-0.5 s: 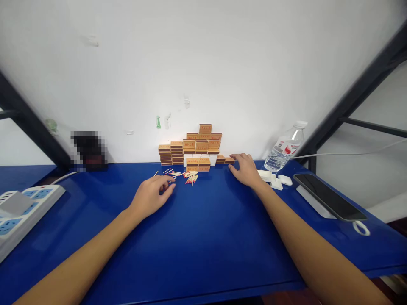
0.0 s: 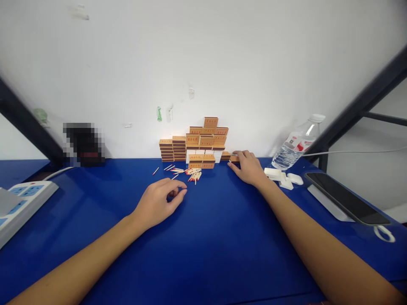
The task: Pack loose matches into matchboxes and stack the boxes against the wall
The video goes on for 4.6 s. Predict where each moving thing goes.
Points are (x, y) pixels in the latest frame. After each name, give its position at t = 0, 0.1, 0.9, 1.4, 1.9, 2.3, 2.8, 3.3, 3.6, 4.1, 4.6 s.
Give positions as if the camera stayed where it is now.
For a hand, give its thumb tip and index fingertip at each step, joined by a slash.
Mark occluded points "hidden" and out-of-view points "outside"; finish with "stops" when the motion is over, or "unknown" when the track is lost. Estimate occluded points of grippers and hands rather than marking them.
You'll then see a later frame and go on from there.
orange matchbox sleeve: (234, 158) (233, 158) (222, 180) stops
white matchbox tray: (286, 183) (286, 183) (249, 182) (218, 181) (192, 206) (192, 205) (193, 205) (192, 204) (187, 200) (188, 200) (191, 202)
bunch of red-tipped matches: hidden hidden hidden hidden hidden (195, 176) (196, 176) (196, 179) (186, 197) (189, 199) (188, 201)
left hand: (184, 192)/(187, 191) (185, 192)/(188, 191) (186, 195)/(188, 192) (192, 204)/(191, 191) (194, 213)/(192, 203) (194, 212)/(192, 201) (194, 213)/(193, 202) (194, 211)/(191, 201) (193, 208)/(186, 200) (188, 206)/(184, 200) (191, 209)/(186, 205)
right hand: (229, 162)/(232, 155) (230, 163)/(231, 156) (241, 173)/(243, 165) (216, 187)/(215, 179) (199, 178)/(194, 175) (196, 179)/(201, 182) (199, 178)/(199, 178) (199, 181)/(203, 185) (189, 197)/(192, 202) (195, 198)/(194, 201) (189, 208)/(190, 210)

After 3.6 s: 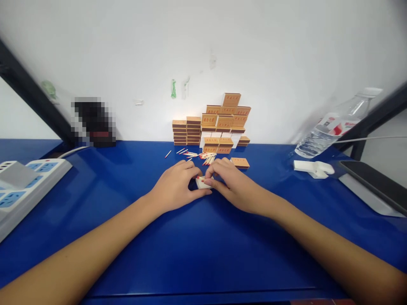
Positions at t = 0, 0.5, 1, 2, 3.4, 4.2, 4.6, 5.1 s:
white matchbox tray: (203, 183) (205, 183) (208, 185) (214, 190) (210, 184) (207, 183) (212, 187) (210, 189)
bunch of red-tipped matches: hidden hidden hidden (213, 167) (213, 167) (207, 184) hidden hidden
left hand: (210, 191)/(201, 183) (204, 189)/(199, 183) (208, 192)/(203, 188) (212, 197)/(209, 188) (208, 191)/(206, 183) (208, 189)/(204, 184) (208, 190)/(207, 186) (207, 198)/(217, 185)
right hand: (207, 179)/(210, 184) (212, 181)/(211, 184) (206, 190)/(207, 193) (215, 165)/(216, 167) (217, 170)/(218, 172) (212, 182)/(212, 183) (206, 173)/(202, 172) (214, 167)/(214, 172)

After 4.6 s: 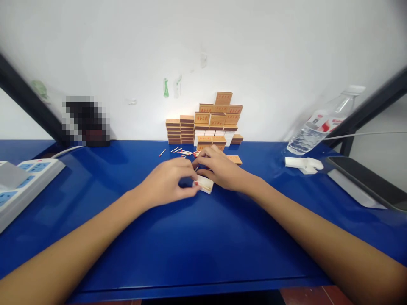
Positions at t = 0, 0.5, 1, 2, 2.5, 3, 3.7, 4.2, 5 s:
bunch of red-tipped matches: hidden (208, 171) (210, 169) (212, 172) (211, 172) (197, 172) (198, 181) (199, 186) (202, 187)
left hand: (201, 187)/(199, 183) (200, 195)/(210, 182) (201, 194)/(198, 186) (200, 192)/(198, 185) (201, 191)/(197, 185) (203, 189)/(203, 162) (204, 191)/(205, 162) (205, 198)/(207, 170) (206, 198)/(209, 172)
right hand: (200, 170)/(195, 170) (208, 165)/(207, 170) (206, 172)/(218, 176) (216, 171)/(220, 176) (216, 171)/(221, 176) (200, 173)/(203, 178) (201, 183)/(202, 185) (201, 187)/(202, 188) (202, 189)/(205, 191)

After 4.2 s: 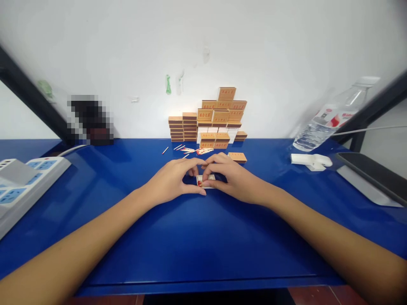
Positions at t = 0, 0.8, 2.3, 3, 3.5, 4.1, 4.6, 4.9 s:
bunch of red-tipped matches: hidden hidden (202, 151) (209, 162) (213, 163) (204, 177) (203, 178) (203, 181)
left hand: (209, 195)/(209, 167) (209, 194)/(212, 168) (206, 191)/(208, 168) (204, 188)/(206, 165) (204, 186)/(205, 164) (205, 188)/(207, 158) stops
right hand: (204, 183)/(205, 184) (205, 186)/(208, 188) (204, 154)/(203, 152) (218, 163)/(220, 162) (219, 164)/(222, 168) (211, 175)/(212, 178) (206, 176)/(207, 179) (205, 179)/(205, 182)

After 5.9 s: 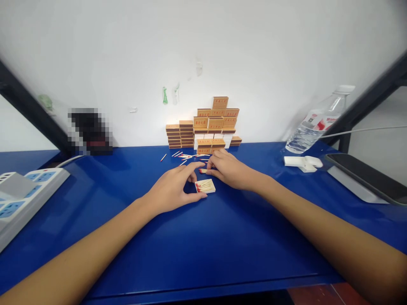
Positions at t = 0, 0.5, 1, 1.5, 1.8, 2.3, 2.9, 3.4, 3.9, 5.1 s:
bunch of red-tipped matches: (204, 171) (207, 176) (207, 176) (204, 180) (203, 185) hidden hidden hidden hidden hidden
red-tipped match: hidden hidden hidden hidden hidden hidden hidden hidden (206, 170) (215, 167)
right hand: (205, 171)/(210, 172) (209, 175)/(212, 174) (209, 174)/(215, 178) (207, 178)/(212, 182) (208, 184)/(208, 186) (211, 172)/(210, 173) (210, 179)/(212, 181) (208, 178)/(210, 181) (209, 169)/(212, 172) (221, 166)/(223, 167)

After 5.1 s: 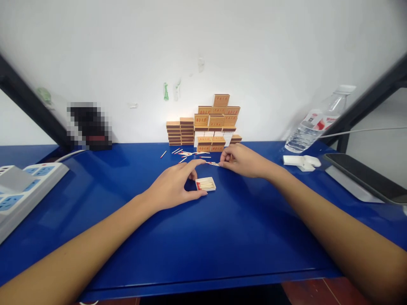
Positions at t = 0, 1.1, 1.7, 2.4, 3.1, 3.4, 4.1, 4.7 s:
white matchbox tray: (205, 184) (205, 182) (203, 179) (202, 181) (202, 178) (204, 181) (198, 174) (202, 178)
red-tipped match: (214, 164) (211, 170) (208, 163) (202, 181) hidden hidden hidden hidden
left hand: (205, 193)/(208, 165) (204, 192)/(206, 161) (202, 188)/(202, 162) (204, 190)/(204, 162) (201, 186)/(201, 158) (204, 189)/(205, 162) (198, 181)/(197, 156) (200, 185)/(201, 159)
right hand: (221, 163)/(223, 164) (210, 168)/(213, 172) (209, 163)/(212, 167) (205, 181)/(210, 183) (206, 169)/(208, 173) (209, 163)/(208, 165) (205, 167)/(206, 171) (204, 157)/(204, 158)

